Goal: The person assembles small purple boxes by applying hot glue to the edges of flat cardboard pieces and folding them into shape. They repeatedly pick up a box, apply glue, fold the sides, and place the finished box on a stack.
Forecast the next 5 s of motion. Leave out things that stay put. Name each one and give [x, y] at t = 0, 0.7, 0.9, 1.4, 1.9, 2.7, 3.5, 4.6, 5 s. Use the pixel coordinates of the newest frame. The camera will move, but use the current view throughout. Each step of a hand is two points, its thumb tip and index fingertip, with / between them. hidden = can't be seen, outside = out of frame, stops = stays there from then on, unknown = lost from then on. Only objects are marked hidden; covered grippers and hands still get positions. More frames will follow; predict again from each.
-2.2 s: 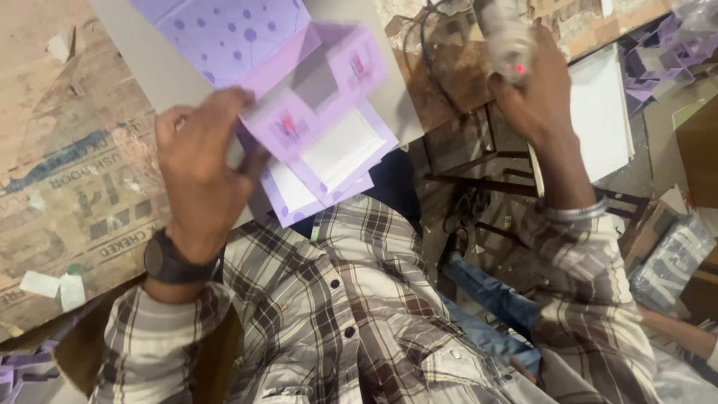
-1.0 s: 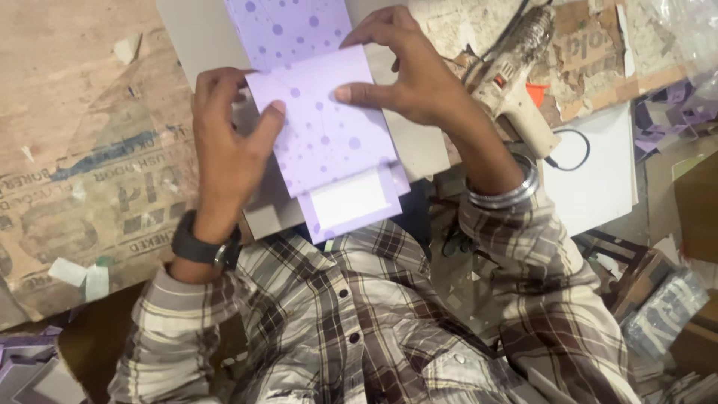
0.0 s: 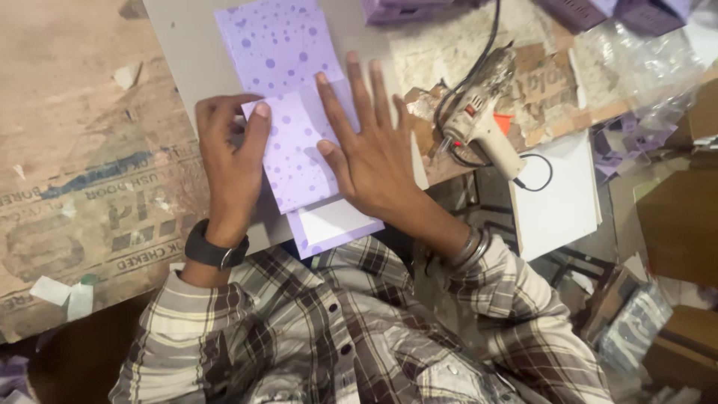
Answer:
purple box with dotted lid: [309, 151] [355, 209] [344, 177] [355, 164] [358, 152] [471, 200] hidden hidden hidden
left hand: [267, 113]/[250, 94] [318, 249]/[293, 196] [336, 216]/[309, 154] [322, 202]/[283, 126] [319, 193]/[299, 142] [381, 236]/[413, 226] [271, 265]/[271, 234] outside outside
right hand: [320, 135]/[325, 70] [377, 222]/[377, 161] [361, 203]/[356, 150] [391, 186]/[398, 128] [381, 189]/[380, 131] [531, 197]/[507, 180] [481, 149]/[473, 135] [439, 169]/[441, 166] [442, 177]/[444, 171]

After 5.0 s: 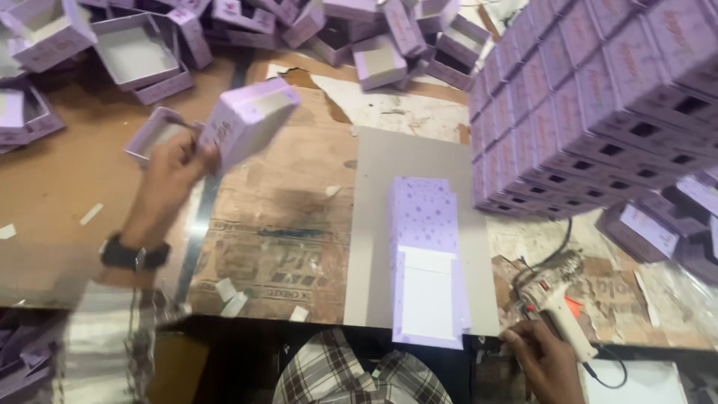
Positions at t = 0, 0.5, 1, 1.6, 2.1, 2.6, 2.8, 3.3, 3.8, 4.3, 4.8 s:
hot glue gun: [553, 297] [553, 297] [544, 291] [582, 349] [499, 338] [542, 346] [554, 342] [533, 338] [563, 351] [570, 303] [549, 304]
purple box tray: [249, 121] [380, 248] [412, 313] [419, 253] [428, 257] [424, 260] [424, 262] [427, 264] [423, 263] [405, 242] [442, 253]
left hand: [217, 148]/[220, 151] [357, 266]/[361, 244] [376, 305]/[375, 291] [403, 286]/[382, 245] [400, 296]/[389, 254] [395, 296]/[385, 249] [399, 293]/[386, 250] [400, 297]/[392, 254] [403, 295]/[387, 251] [389, 264]/[379, 226] [433, 286]/[445, 205]
right hand: [512, 341]/[514, 338] [529, 321]/[576, 292] [532, 316]/[556, 302] [565, 379]/[547, 341] [494, 360]/[478, 344] [551, 355]/[517, 351] [550, 365]/[528, 336] [526, 359]/[509, 344] [549, 358]/[532, 345] [566, 320]/[588, 299] [455, 278]/[471, 245]

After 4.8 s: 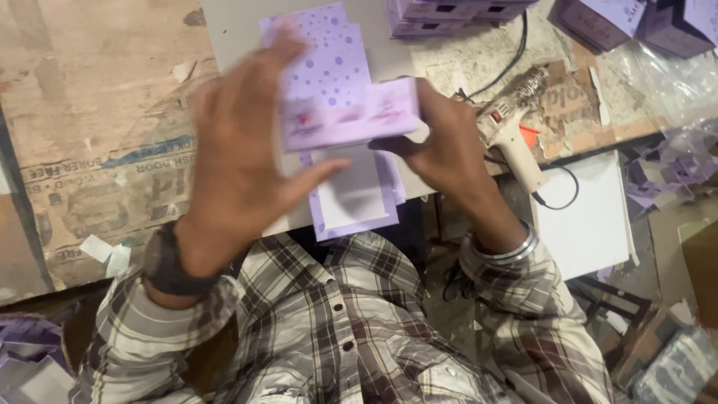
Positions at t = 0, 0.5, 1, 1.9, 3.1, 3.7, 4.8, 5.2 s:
purple box tray: [350, 114] [351, 113] [353, 114] [350, 120] [370, 126] [370, 172] [330, 147] [360, 131]
purple dotted cardboard cover: [334, 123] [334, 123] [334, 123] [334, 123] [332, 122] [334, 116] [347, 127] [365, 121]
left hand: [339, 170]/[290, 48] [311, 155]/[291, 118] [314, 158]/[290, 121] [310, 161]/[290, 123] [320, 159]/[302, 119] [314, 191]/[307, 153] [322, 170]/[314, 146] [331, 172]/[320, 140]
right hand: [376, 141]/[386, 90] [364, 140]/[369, 102] [363, 144]/[367, 100] [375, 143]/[369, 105] [383, 144]/[377, 119] [387, 156]/[385, 133] [411, 138]/[406, 81] [406, 135]/[397, 85]

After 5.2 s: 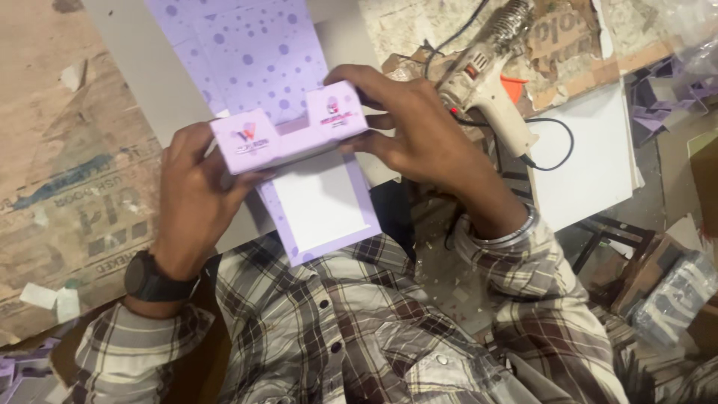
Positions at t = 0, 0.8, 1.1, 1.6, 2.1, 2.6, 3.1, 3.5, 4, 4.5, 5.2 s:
hot glue gun: [486, 73] [486, 73] [531, 88] [385, 209] [442, 268] [476, 247] [465, 197] [425, 277] [523, 109] [477, 99] [477, 99]
purple box tray: [292, 132] [293, 104] [298, 98] [309, 103] [302, 107] [286, 114] [291, 112] [283, 108] [307, 112] [348, 166] [326, 182]
purple dotted cardboard cover: [292, 123] [305, 138] [305, 138] [305, 138] [305, 138] [305, 138] [305, 138] [305, 138] [305, 138] [305, 138] [297, 132]
left hand: [270, 181]/[250, 143] [277, 168]/[239, 130] [278, 169]/[239, 129] [288, 173]/[250, 136] [284, 172]/[246, 138] [275, 176]/[240, 135] [279, 175]/[244, 132] [282, 169]/[246, 129] [292, 178]/[251, 134] [267, 191]/[274, 169] [339, 252]/[342, 221]
right hand: [345, 134]/[320, 77] [451, 121]/[493, 74] [493, 130]/[498, 98] [383, 246]/[367, 228] [436, 300]/[434, 291] [460, 279]/[452, 254] [452, 235]/[443, 227] [433, 312]/[414, 287] [491, 132]/[492, 121] [408, 195]/[388, 145] [388, 204]/[384, 163]

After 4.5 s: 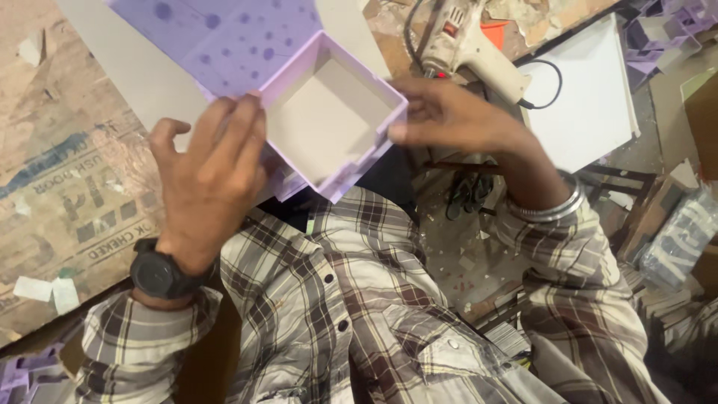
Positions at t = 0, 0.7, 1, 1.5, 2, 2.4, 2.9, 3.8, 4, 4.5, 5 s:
purple box tray: [331, 112] [308, 128] [287, 93] [264, 58] [293, 88] [293, 127] [287, 147] [307, 141] [308, 159] [312, 206] [282, 97]
purple dotted cardboard cover: [275, 62] [269, 70] [250, 45] [218, 19] [256, 48] [241, 54] [241, 73] [271, 97] [265, 95] [300, 189] [276, 87]
left hand: [251, 148]/[254, 120] [329, 203]/[327, 164] [279, 146]/[244, 79] [260, 98]/[237, 45] [255, 128]/[223, 74] [225, 137]/[214, 93] [253, 175]/[249, 149] [242, 182]/[233, 110] [251, 180]/[234, 119] [309, 245]/[279, 164] [253, 150]/[221, 83]
right hand: [395, 134]/[372, 88] [374, 145]/[371, 110] [324, 128]/[303, 16] [301, 86]/[284, 25] [328, 97]/[310, 59] [340, 137]/[334, 87] [331, 161]/[339, 128] [337, 144]/[324, 101] [344, 172]/[336, 91] [377, 202]/[437, 94] [322, 117]/[321, 21]

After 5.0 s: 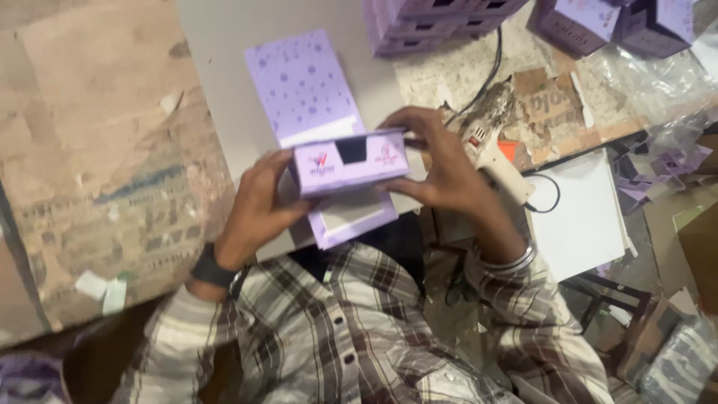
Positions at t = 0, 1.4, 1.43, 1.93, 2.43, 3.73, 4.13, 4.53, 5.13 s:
hot glue gun: [489, 140] [489, 140] [489, 140] [489, 140] [489, 140] [475, 138] [450, 238] [421, 231] [487, 224]
purple box tray: [350, 165] outside outside hidden hidden hidden hidden hidden hidden
purple dotted cardboard cover: [350, 157] outside outside hidden hidden hidden hidden hidden hidden
purple box tray: hidden hidden hidden outside outside [337, 160] [316, 152] [317, 150] [325, 149]
left hand: [315, 201]/[305, 148] [365, 222]/[385, 197] [358, 223]/[377, 196] [198, 193]/[178, 154] [15, 135]/outside [317, 191]/[296, 150] [314, 190]/[292, 154] [311, 194]/[292, 154] [306, 195]/[289, 156]
right hand: [379, 184]/[392, 119] outside outside outside unknown

